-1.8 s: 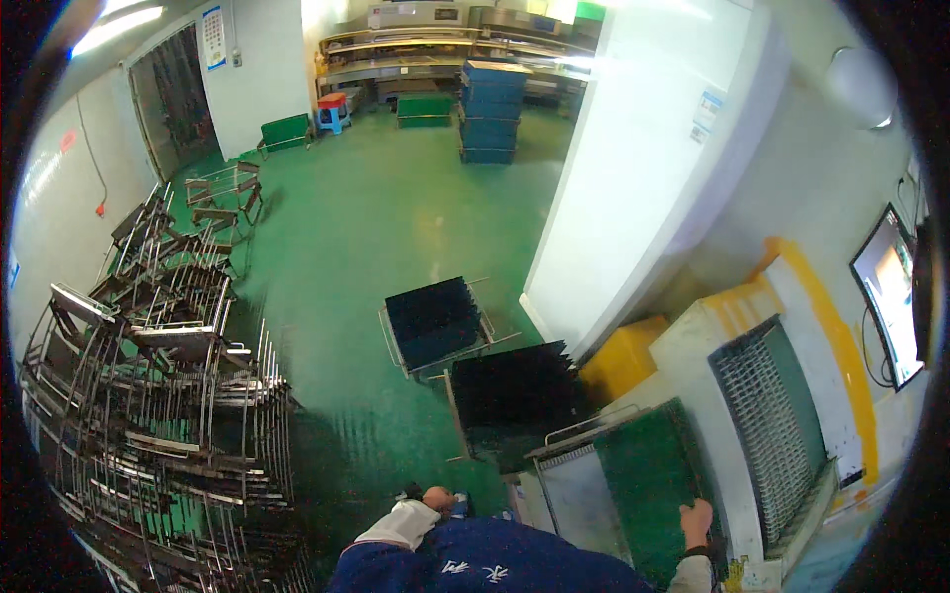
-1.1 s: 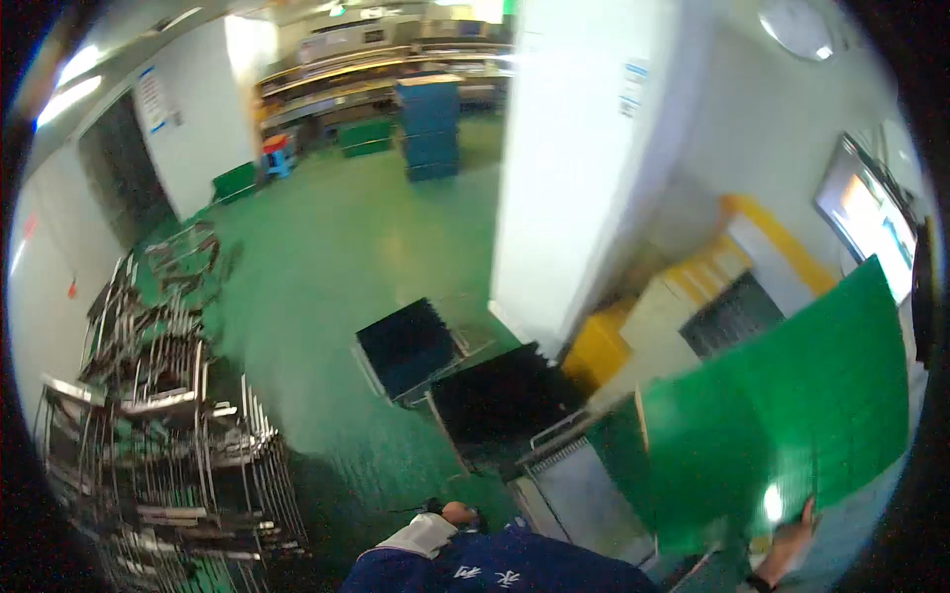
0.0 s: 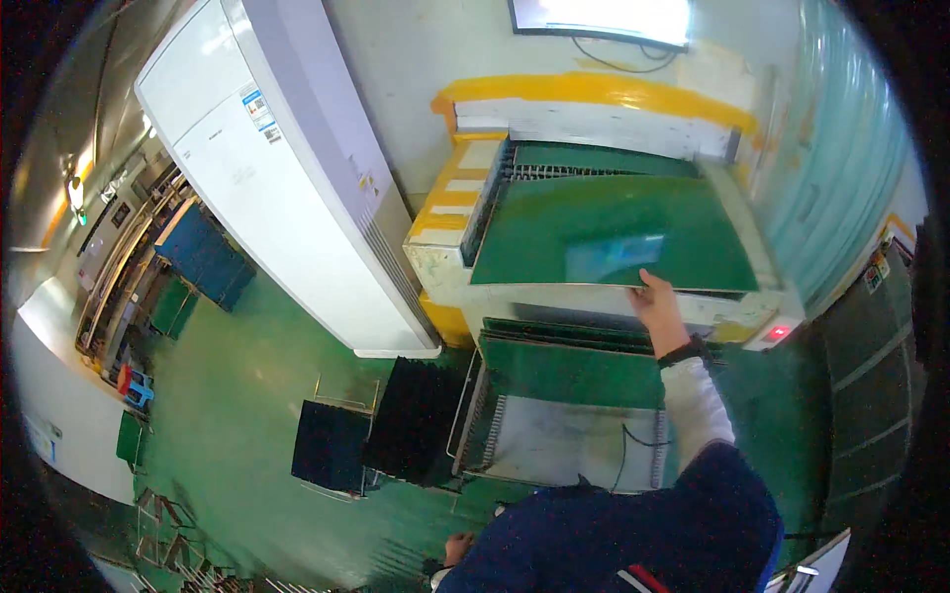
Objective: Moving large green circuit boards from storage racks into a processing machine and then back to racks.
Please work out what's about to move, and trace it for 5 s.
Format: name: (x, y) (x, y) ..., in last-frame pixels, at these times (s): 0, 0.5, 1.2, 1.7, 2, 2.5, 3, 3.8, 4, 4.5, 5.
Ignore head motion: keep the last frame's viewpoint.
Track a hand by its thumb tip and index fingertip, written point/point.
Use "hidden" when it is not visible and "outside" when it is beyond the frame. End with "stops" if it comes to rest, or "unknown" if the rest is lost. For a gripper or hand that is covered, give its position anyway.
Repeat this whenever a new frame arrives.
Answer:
large green circuit board: (612, 231) (598, 223) (583, 213) (558, 200) stops
left hand: (472, 534)/(469, 539) (465, 535)/(466, 539) (472, 540)/(469, 540) (447, 543)/(449, 548) (404, 546)/(406, 549) (389, 565)/(391, 568) (392, 558)/(397, 561) (463, 521)/(456, 523) (454, 527)/(451, 534) (380, 533)/(378, 533) (381, 537)/(383, 537)
right hand: (645, 271)/(644, 271) (633, 264)/(630, 267) (626, 264)/(618, 262) (629, 275)/(621, 273) (572, 335)/(571, 337) (537, 424)/(544, 421) (620, 389)/(627, 372) (608, 376)/(608, 342) (599, 384)/(594, 347) (631, 409)/(639, 402) (518, 485)/(536, 488)

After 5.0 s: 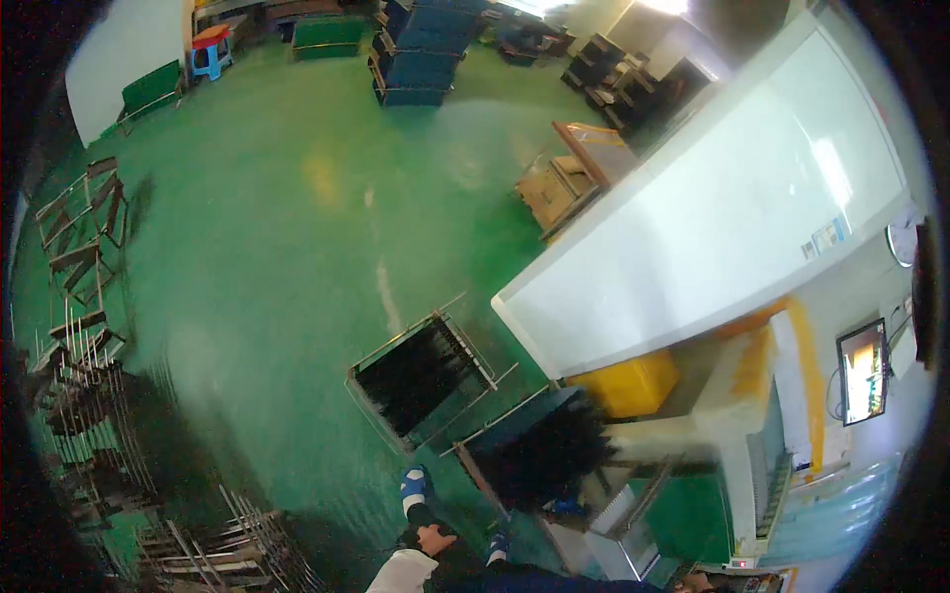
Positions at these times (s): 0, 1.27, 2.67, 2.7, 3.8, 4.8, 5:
left hand: (455, 539)/(436, 529) (434, 263)/(429, 201) (396, 437)/(393, 432) (391, 451)/(388, 447) (376, 460)/(372, 456) (430, 508)/(417, 499) (468, 530)/(454, 520)
right hand: (685, 574)/(680, 578) (557, 534)/(554, 532) (514, 590)/(513, 587) (513, 590)/(513, 587) (503, 575)/(500, 578) outside outside

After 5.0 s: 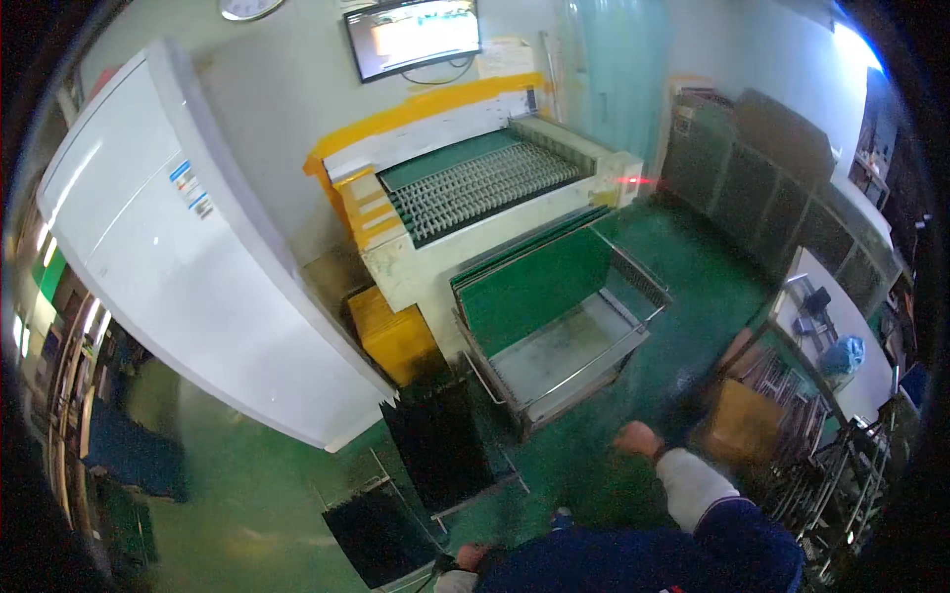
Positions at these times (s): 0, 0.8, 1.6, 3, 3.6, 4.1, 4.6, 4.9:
large green circuit board: (534, 289) (534, 289) (534, 289) (513, 286) (503, 198) (498, 176) (501, 193) (496, 187)
left hand: (489, 549)/(481, 555) (480, 493)/(482, 495) (533, 452)/(529, 463) (558, 470)/(555, 479) (553, 478)/(552, 488) (550, 485)/(552, 495) (563, 492)/(560, 501) (557, 493)/(553, 502)
right hand: (614, 446)/(615, 442) (548, 291)/(543, 270) (549, 259)/(537, 241) (541, 240)/(538, 231) (577, 159)/(575, 159) (566, 186)/(559, 187) (544, 211)/(545, 209) (537, 198)/(538, 201)

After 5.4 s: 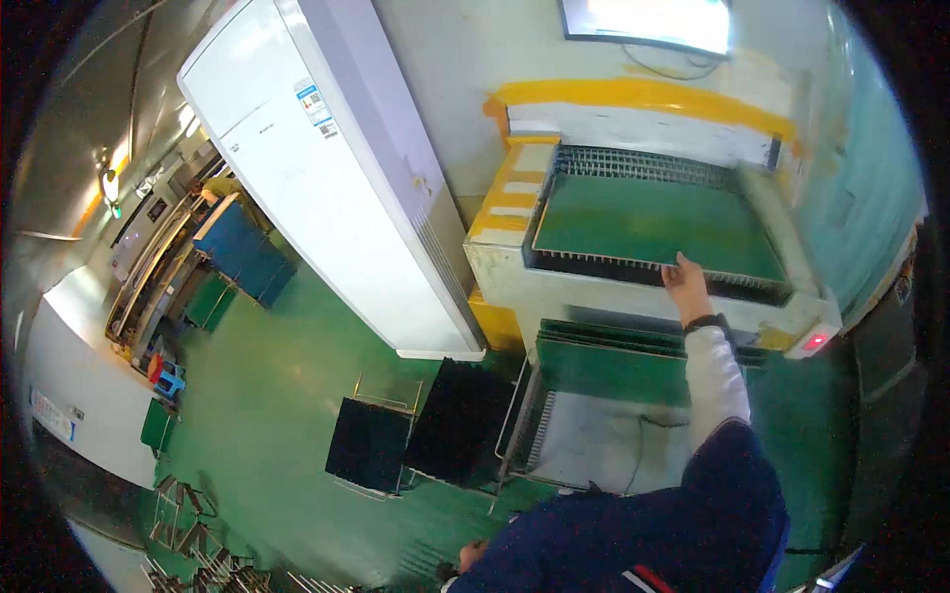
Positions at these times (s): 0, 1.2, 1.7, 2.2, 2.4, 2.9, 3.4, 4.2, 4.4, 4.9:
large green circuit board: (653, 225) (635, 174) stops
large green circuit board: (613, 372) (613, 372) (613, 372) (613, 372) (613, 372) (613, 372) (613, 372) (610, 380) (612, 368) (672, 276)
left hand: (483, 548)/(480, 548) (498, 541)/(490, 545) (502, 538)/(498, 544) (499, 528)/(497, 531) (499, 532)/(495, 538) (492, 549)/(487, 552) (492, 559)/(489, 563) (492, 560)/(490, 564) (489, 554)/(488, 558) (496, 536)/(492, 539)
right hand: (674, 251)/(672, 256) (632, 239)/(638, 221) (638, 236)/(642, 218) (652, 318)/(653, 300) (649, 369)/(652, 348) (646, 385)/(648, 355) (650, 393)/(650, 363) (660, 355)/(665, 347) (677, 329)/(683, 320) (774, 291)/(783, 275)

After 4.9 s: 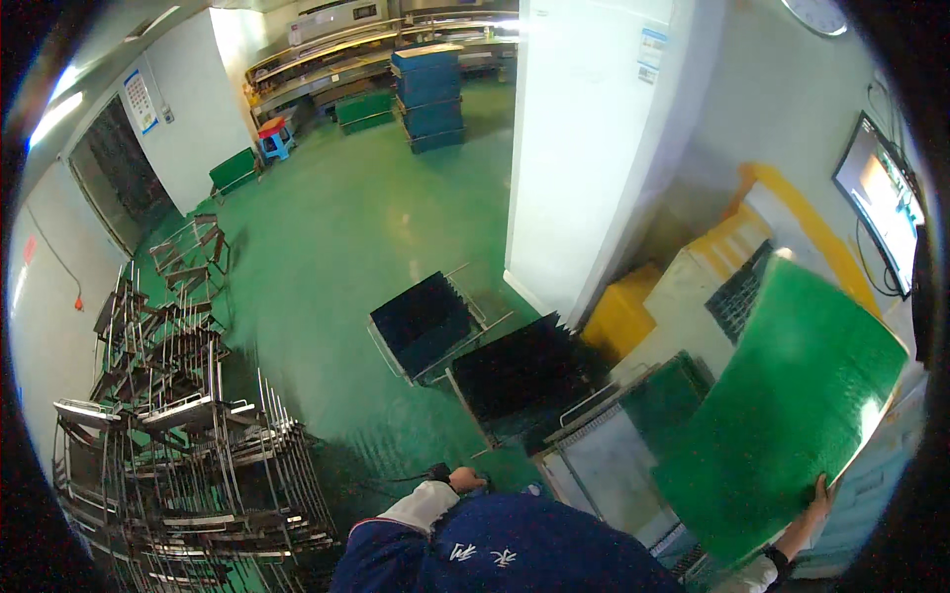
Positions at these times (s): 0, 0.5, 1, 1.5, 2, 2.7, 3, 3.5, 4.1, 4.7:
large green circuit board: (784, 408) (775, 407) (770, 401) (770, 387) (775, 378) (779, 377) (775, 371) (776, 361) stops
left hand: (484, 483)/(475, 482) (485, 481)/(474, 480) (470, 483)/(461, 479) (468, 473)/(461, 471) (473, 472)/(466, 470) (474, 467)/(471, 467) (477, 470)/(469, 468) (491, 475)/(480, 472) (488, 486)/(483, 484) (516, 511)/(510, 510)
right hand: (822, 476)/(830, 473) (779, 492)/(777, 490) (767, 467)/(762, 475) (767, 435)/(764, 442) (764, 426)/(755, 425) (766, 417)/(755, 416) (766, 414)/(755, 413) (733, 440)/(732, 439) (712, 462)/(719, 456) (717, 451)/(722, 443)

